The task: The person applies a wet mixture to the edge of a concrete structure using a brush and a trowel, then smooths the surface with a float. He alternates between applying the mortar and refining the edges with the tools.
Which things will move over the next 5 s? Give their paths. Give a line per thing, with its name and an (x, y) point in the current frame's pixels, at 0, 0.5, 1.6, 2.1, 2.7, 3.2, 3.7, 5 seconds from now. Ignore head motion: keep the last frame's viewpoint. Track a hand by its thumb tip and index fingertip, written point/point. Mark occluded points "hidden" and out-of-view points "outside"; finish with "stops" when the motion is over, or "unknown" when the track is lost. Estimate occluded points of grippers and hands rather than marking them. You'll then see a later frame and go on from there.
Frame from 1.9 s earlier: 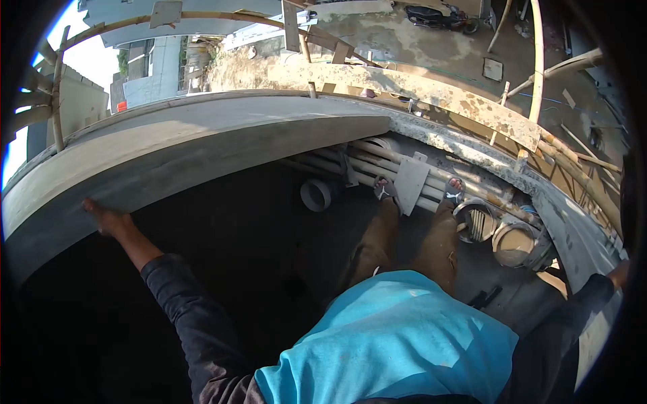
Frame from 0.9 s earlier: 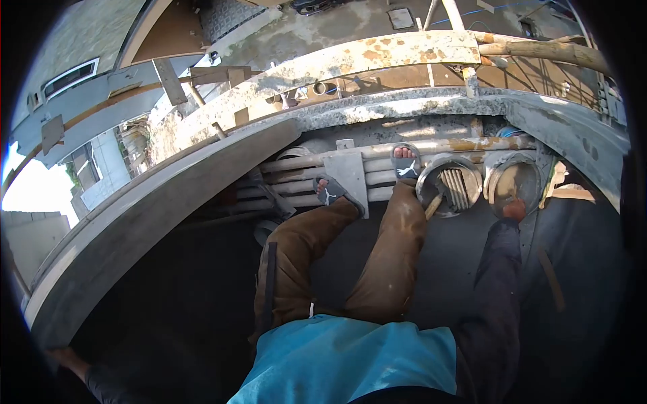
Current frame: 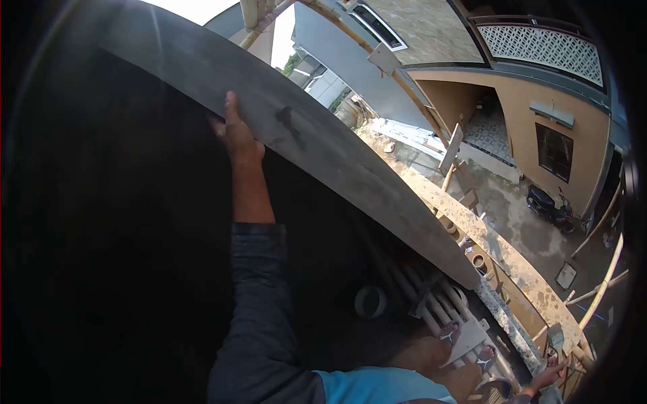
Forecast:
paintbrush with wooden orange-tipped handle: (553, 363) (511, 208) hidden hidden hidden hidden hidden hidden
left hand: (232, 90)/(219, 91) (222, 72)/(212, 81) unknown
right hand: (565, 358)/(562, 355) (528, 197)/(525, 197) unknown

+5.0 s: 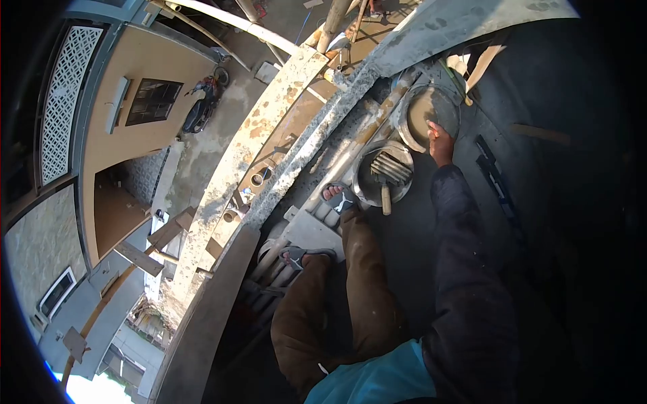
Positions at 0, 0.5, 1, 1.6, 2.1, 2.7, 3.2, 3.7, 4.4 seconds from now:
paintbrush with wooden orange-tipped handle: hidden hidden (342, 125) hidden hidden hidden hidden hidden (219, 96)

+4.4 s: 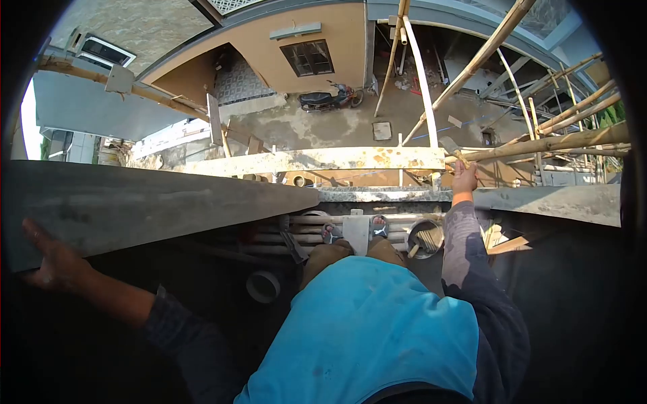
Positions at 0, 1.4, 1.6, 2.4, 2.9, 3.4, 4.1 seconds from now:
paintbrush with wooden orange-tipped handle: (456, 153) (141, 153) (145, 151) (150, 153) stops
left hand: (31, 210)/(21, 251) (82, 277)/(77, 246) (94, 281)/(90, 246) (92, 277)/(77, 246) (92, 270)/(82, 247) stops
right hand: (477, 161)/(470, 158) (154, 168)/(157, 164) (158, 169)/(159, 164) (164, 171)/(160, 167) (165, 170)/(160, 164) (165, 171)/(162, 164) (167, 159)/(162, 157)

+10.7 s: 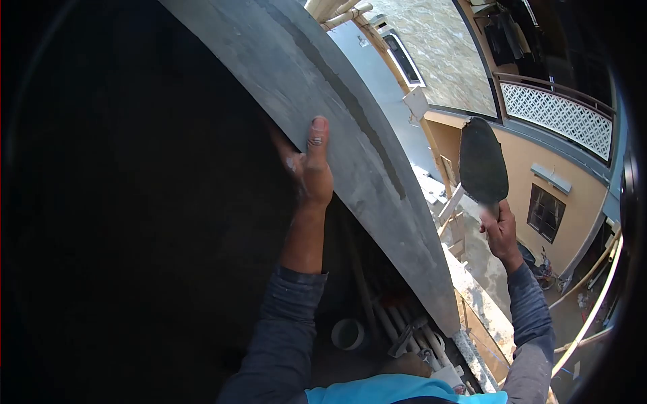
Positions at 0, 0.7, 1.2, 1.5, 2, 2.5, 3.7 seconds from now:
steel trowel with wooden handle: (484, 172) outside outside outside outside outside hidden
left hand: (319, 118)/(282, 100) (329, 123)/(320, 116) (328, 128)/(316, 121) (329, 128)/(319, 121) (331, 131)/(313, 120) (332, 132)/(309, 120) (335, 126)/(271, 114)
right hand: (484, 212)/(484, 195) outside outside outside outside outside unknown

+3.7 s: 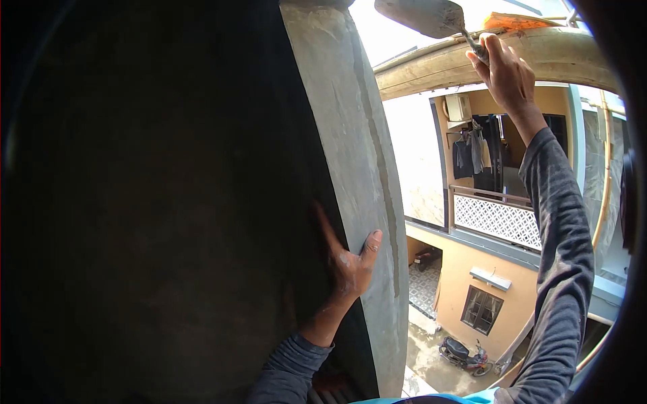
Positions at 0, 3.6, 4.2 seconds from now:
steel trowel with wooden handle: (435, 19) hidden (538, 166)
left hand: (378, 231)/(321, 203) (405, 275)/(398, 255) (383, 273)/(333, 248)

